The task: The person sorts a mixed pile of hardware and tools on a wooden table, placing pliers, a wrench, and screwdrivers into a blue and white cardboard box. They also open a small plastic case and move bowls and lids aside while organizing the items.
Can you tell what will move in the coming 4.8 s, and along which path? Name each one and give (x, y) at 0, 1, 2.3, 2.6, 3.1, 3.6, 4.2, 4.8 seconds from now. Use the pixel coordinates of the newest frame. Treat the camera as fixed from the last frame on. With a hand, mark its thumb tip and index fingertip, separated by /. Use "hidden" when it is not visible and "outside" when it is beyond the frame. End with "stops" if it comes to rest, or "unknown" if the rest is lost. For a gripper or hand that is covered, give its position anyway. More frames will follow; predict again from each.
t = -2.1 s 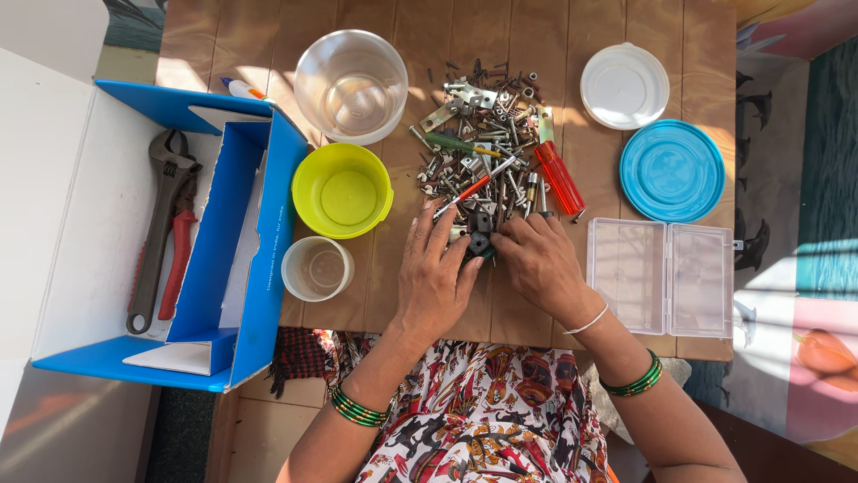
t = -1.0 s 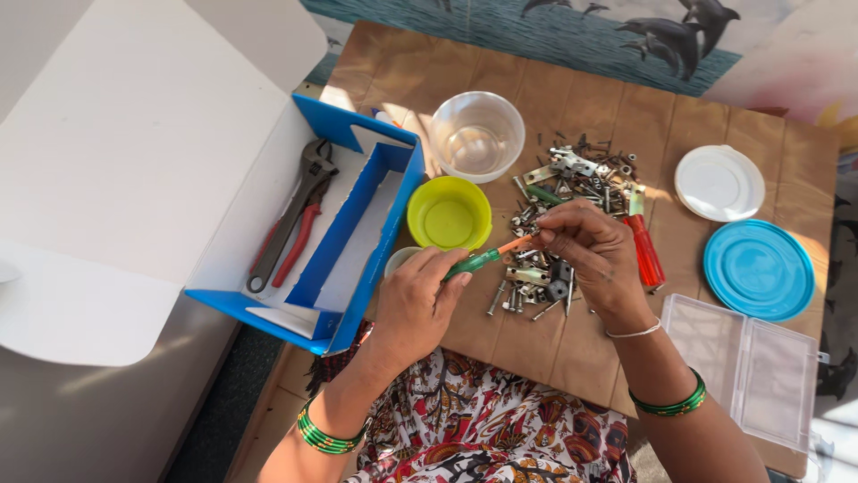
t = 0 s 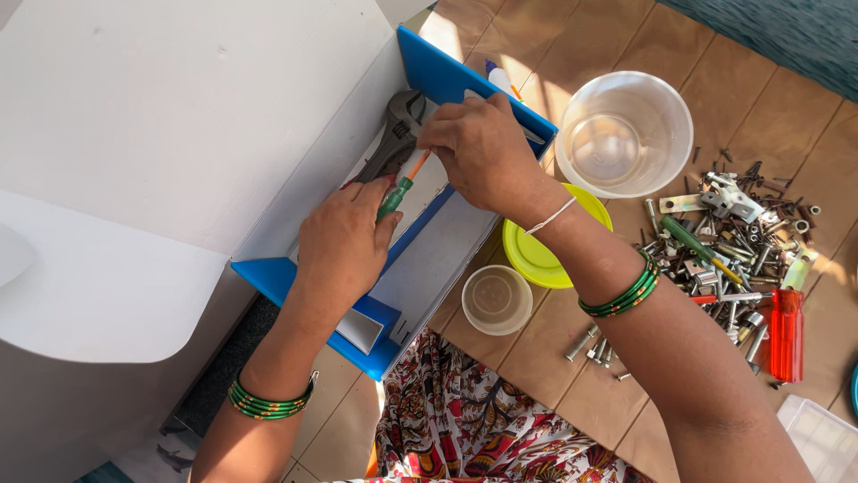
translucent red screwdriver handle: (786, 335) (786, 335) (794, 350) (794, 361) (780, 374) (775, 370) (770, 366) (775, 373)
metal screwdriver shaft with red sleeve: (711, 299) (711, 299) (711, 299) (711, 299) (699, 306) (634, 306) (672, 319) (690, 321)
left hand: (398, 214)/(387, 184) (677, 323)/(678, 275) (699, 347)/(709, 315) (684, 342)/(689, 309) (693, 314)/(679, 305) (615, 314)/(610, 306) (657, 323)/(667, 314) (686, 324)/(695, 314)
right hand: (441, 151)/(428, 153) (797, 298)/(800, 278) (776, 363)/(808, 337) (784, 378)/(813, 358) (774, 389)/(792, 367) stops

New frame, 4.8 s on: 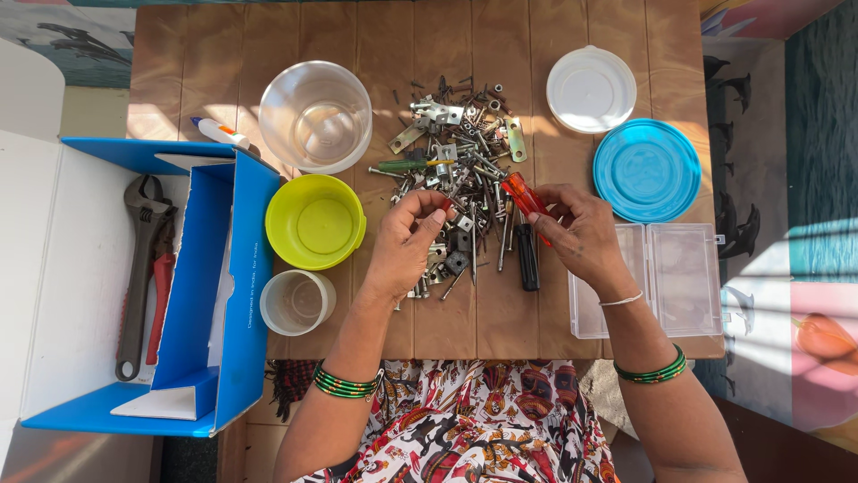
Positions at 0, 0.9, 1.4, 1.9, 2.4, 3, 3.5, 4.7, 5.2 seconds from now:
translucent red screwdriver handle: (528, 204) (526, 202) (523, 204) (525, 200) (535, 203) (536, 198) (527, 198) (492, 204) (519, 176)
metal screwdriver shaft with red sleeve: (446, 209) (419, 184) (445, 181) (436, 172) (442, 194) hidden hidden (452, 179) (459, 177)
left hand: (444, 214)/(449, 201) (446, 184)/(430, 182) (457, 182)/(443, 172) (446, 173)/(429, 153) (444, 203)/(447, 180) (447, 214)/(449, 211) (453, 209)/(458, 197) (443, 204)/(441, 168) (436, 205)/(431, 201)
right hand: (532, 217)/(533, 193) (531, 217)/(531, 192) (527, 216)/(527, 195) (530, 218)/(531, 194) (538, 219)/(536, 191) (539, 217)/(538, 191) (528, 214)/(528, 188) (486, 190)/(479, 158) (512, 189)/(508, 158)

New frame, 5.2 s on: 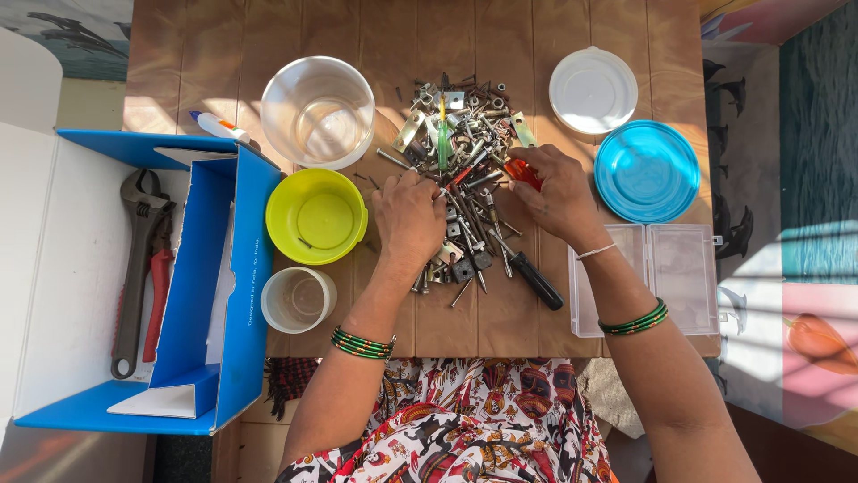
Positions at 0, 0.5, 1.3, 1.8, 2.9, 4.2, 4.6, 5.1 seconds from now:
translucent red screwdriver handle: (524, 174) (520, 211) stops
metal screwdriver shaft with red sleeve: (463, 174) (465, 178) (530, 149) (484, 168) (536, 138) (455, 149) (416, 141) (423, 144)
left hand: (440, 203)/(436, 198) (433, 196)/(431, 194) (437, 180)/(424, 153) (430, 173)/(424, 146) (454, 171)/(455, 156) (420, 151)/(425, 149) (377, 143)/(381, 141) (383, 145)/(389, 145)
right hand: (517, 188)/(513, 156) (512, 164)/(507, 145) (576, 124)/(569, 126) (525, 144)/(521, 146) (605, 115)/(599, 111) (515, 137)/(506, 131) (510, 136)/(514, 130) (490, 154)/(483, 129)

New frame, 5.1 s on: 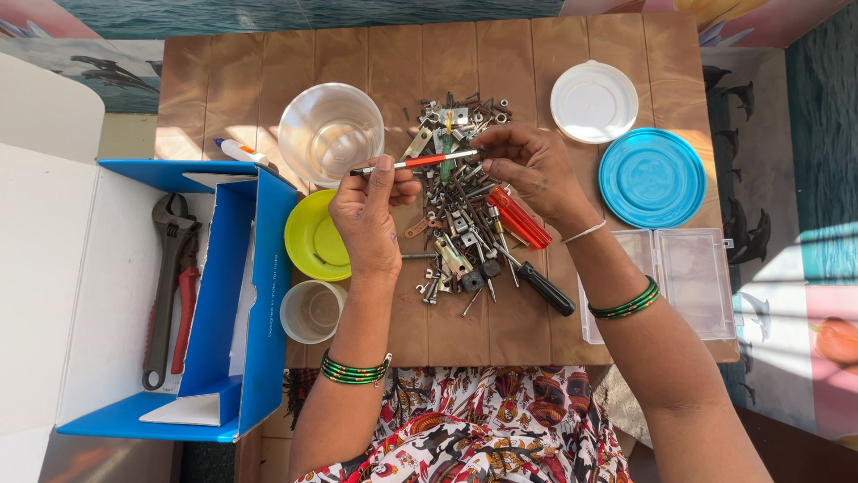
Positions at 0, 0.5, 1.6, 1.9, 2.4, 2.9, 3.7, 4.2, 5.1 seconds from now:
translucent red screwdriver handle: (519, 217) (519, 217) (509, 208) (531, 192) (550, 187) (580, 153) (548, 180) (539, 184) (524, 197)
metal screwdriver shaft with red sleeve: (421, 161) (421, 162) (413, 179) (407, 182) (414, 186) (419, 185) (425, 185) (442, 192) (455, 195)
left hand: (383, 163)/(389, 163) (382, 163)/(389, 165) (371, 177)/(384, 183) (362, 185)/(379, 187) (366, 183)/(384, 188) (373, 182)/(390, 188) (378, 182)/(396, 188) (401, 185)/(416, 192) (417, 184)/(425, 200)
right hand: (487, 167)/(480, 144) (490, 169)/(484, 133) (510, 226)/(517, 202) (532, 206)/(532, 178) (536, 195)/(550, 176) (560, 184)/(556, 181) (555, 189)/(540, 170) (545, 195)/(529, 170) (520, 216)/(520, 187)

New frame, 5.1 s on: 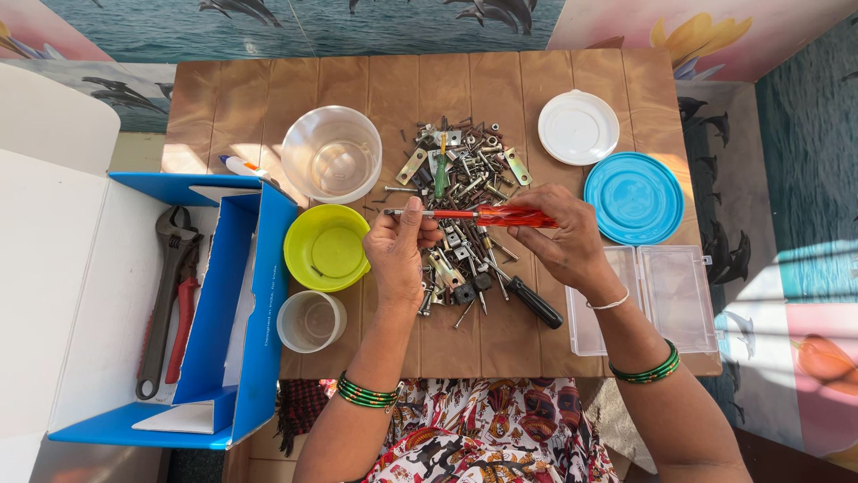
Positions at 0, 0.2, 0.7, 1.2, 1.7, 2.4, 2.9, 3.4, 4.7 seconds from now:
translucent red screwdriver handle: (515, 216) (511, 220) (511, 230) (513, 236) (496, 232) (526, 234) (560, 215) (559, 226) (551, 238)
metal screwdriver shaft with red sleeve: (449, 213) (447, 215) (445, 221) (448, 220) (440, 206) (447, 228) (459, 231) (456, 236) (447, 235)
left hand: (412, 203)/(419, 218) (411, 203)/(416, 221) (410, 208)/(421, 223) (413, 206)/(432, 218) (445, 206)/(458, 200) (430, 199)/(437, 178) (458, 240)/(458, 227) (458, 238)/(453, 235) (466, 241)/(457, 232)
right hand: (511, 234)/(511, 206) (508, 232)/(511, 208) (510, 239)/(536, 202) (502, 241)/(538, 209) (489, 244)/(500, 222) (518, 245)/(521, 222) (557, 231)/(555, 208) (555, 237)/(557, 211) (551, 249)/(554, 236)

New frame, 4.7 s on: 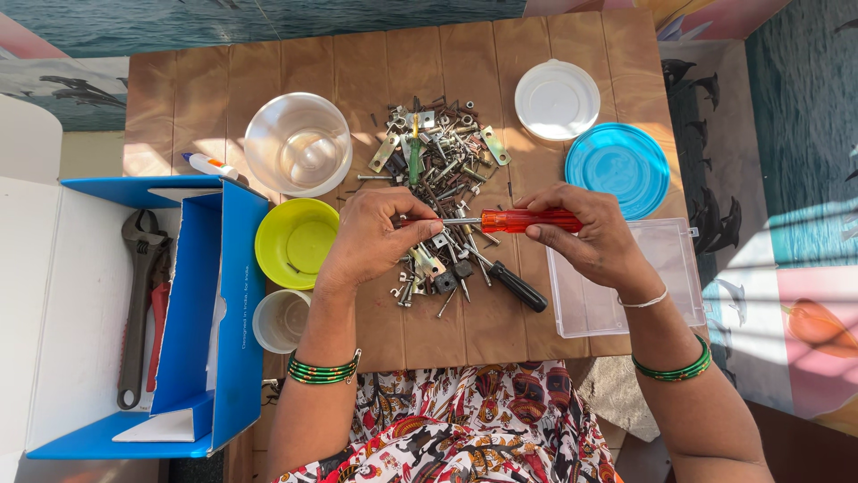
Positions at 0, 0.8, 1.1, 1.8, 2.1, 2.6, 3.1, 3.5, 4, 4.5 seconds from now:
translucent red screwdriver handle: (530, 220) (427, 219) (432, 229) (423, 235) (407, 224) (409, 221) (428, 221) stops
metal screwdriver shaft with red sleeve: (422, 223) (408, 127) (492, 198) (502, 230) (493, 227) (493, 222) (487, 226) (482, 216) stops
left hand: (441, 227)/(433, 219) (444, 217)/(439, 200) (435, 240)/(439, 214) (403, 183)/(413, 228) (365, 173)/(383, 204) (356, 167)/(380, 206) (387, 172)/(408, 208) (359, 168)/(397, 208) (352, 174)/(397, 208) (366, 184)/(404, 208)
right hand: (530, 231)/(532, 217) (475, 214)/(477, 192) (487, 204)/(487, 178) (495, 235)/(496, 228) (485, 238)/(489, 225) (488, 231)/(494, 226) (480, 239)/(483, 223) (498, 221)/(500, 213) (495, 226)/(496, 218) (495, 218)/(496, 211)

